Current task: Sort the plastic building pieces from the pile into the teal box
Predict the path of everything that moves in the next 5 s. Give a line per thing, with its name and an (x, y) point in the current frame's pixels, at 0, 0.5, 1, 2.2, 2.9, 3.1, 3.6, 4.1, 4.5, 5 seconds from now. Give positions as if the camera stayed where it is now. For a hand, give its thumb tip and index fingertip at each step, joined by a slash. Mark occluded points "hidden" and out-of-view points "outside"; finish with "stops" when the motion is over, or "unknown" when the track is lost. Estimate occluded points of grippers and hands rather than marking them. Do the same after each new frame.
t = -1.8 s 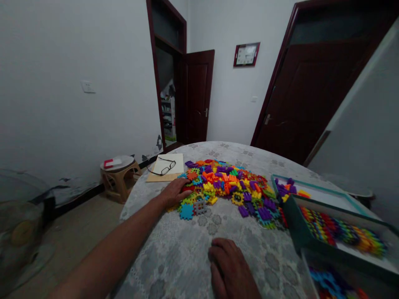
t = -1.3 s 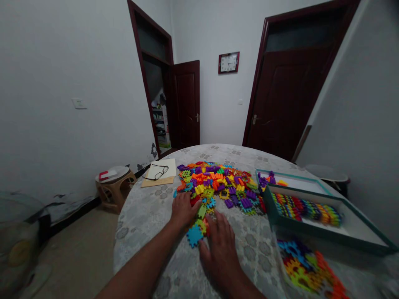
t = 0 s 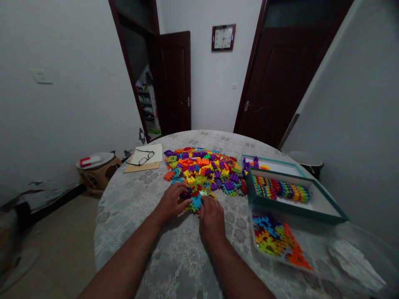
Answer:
stack of square pieces with orange front: hidden hidden hidden (213, 202) (198, 221) stops
light blue square piece: (197, 202) (197, 200) (203, 199) (187, 197) (187, 197) (187, 197) (187, 197) (187, 197) (187, 197) (201, 204)
lime green square piece: hidden hidden hidden (204, 204) (204, 204) (204, 204) (207, 208) (204, 210) (199, 218) (199, 219)
left hand: (190, 201)/(189, 194) (197, 198)/(193, 185) (205, 190)/(202, 181) (197, 207)/(199, 195) (194, 222)/(194, 221) (196, 225)/(196, 224) (198, 227)/(198, 226) (196, 222)/(197, 222) (196, 223)/(198, 217) (196, 225)/(196, 222)
right hand: (204, 206)/(201, 199) (206, 205)/(203, 195) (214, 203)/(211, 195) (218, 203)/(213, 202) (208, 213)/(206, 205) (214, 207)/(210, 205) (212, 215)/(211, 212) (210, 210)/(208, 213) (206, 219)/(200, 220) (218, 211)/(215, 209)

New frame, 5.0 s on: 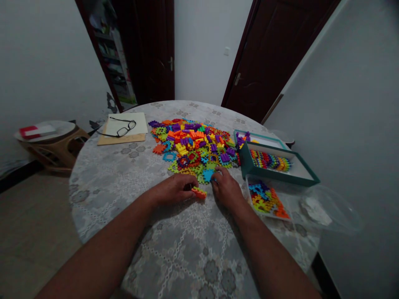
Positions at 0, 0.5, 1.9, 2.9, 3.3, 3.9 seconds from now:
light blue square piece: (208, 175) (204, 181) (193, 187) hidden hidden hidden
green square piece: hidden hidden (212, 169) (207, 180) (206, 181) (208, 187)
right hand: (214, 182)/(211, 180) (211, 180)/(209, 181) (220, 180)/(219, 182) (207, 188)/(205, 186) (212, 180)/(211, 184) (208, 193)/(202, 186)

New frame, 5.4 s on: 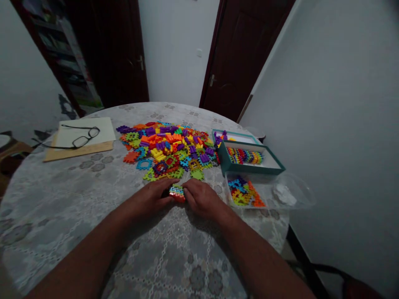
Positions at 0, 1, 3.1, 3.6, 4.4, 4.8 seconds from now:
stack of square pieces with orange front: (177, 194) (246, 146) hidden hidden hidden hidden
yellow square frame piece: hidden hidden (168, 184) (174, 190) (169, 211) (165, 210)
left hand: (177, 198)/(183, 185) (177, 196)/(184, 184) (147, 174)/(148, 166) (171, 190)/(172, 181) (172, 190)/(175, 185) (161, 176)/(163, 174)
right hand: (183, 192)/(181, 193) (242, 148)/(247, 146) (245, 151)/(244, 152) (184, 192)/(181, 180) (185, 195)/(179, 188) (166, 223)/(165, 211)

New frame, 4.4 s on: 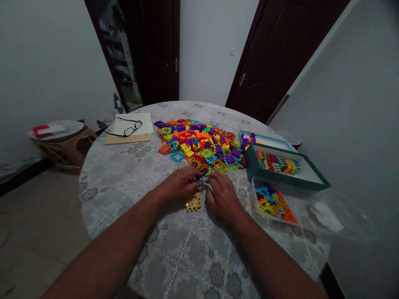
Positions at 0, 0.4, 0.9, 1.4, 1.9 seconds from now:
yellow square frame piece: (194, 202) (190, 200) (208, 180) (200, 188) (200, 181)
purple plastic piece: (199, 175) (192, 165) (192, 169) hidden hidden
left hand: (198, 183)/(201, 179) (190, 168)/(191, 167) (190, 170)/(193, 171) (201, 182)/(207, 181) (195, 182)/(202, 177)
right hand: (209, 190)/(204, 183) (190, 212)/(191, 201) (213, 180)/(209, 179) (208, 184)/(205, 178) (207, 184)/(206, 179)

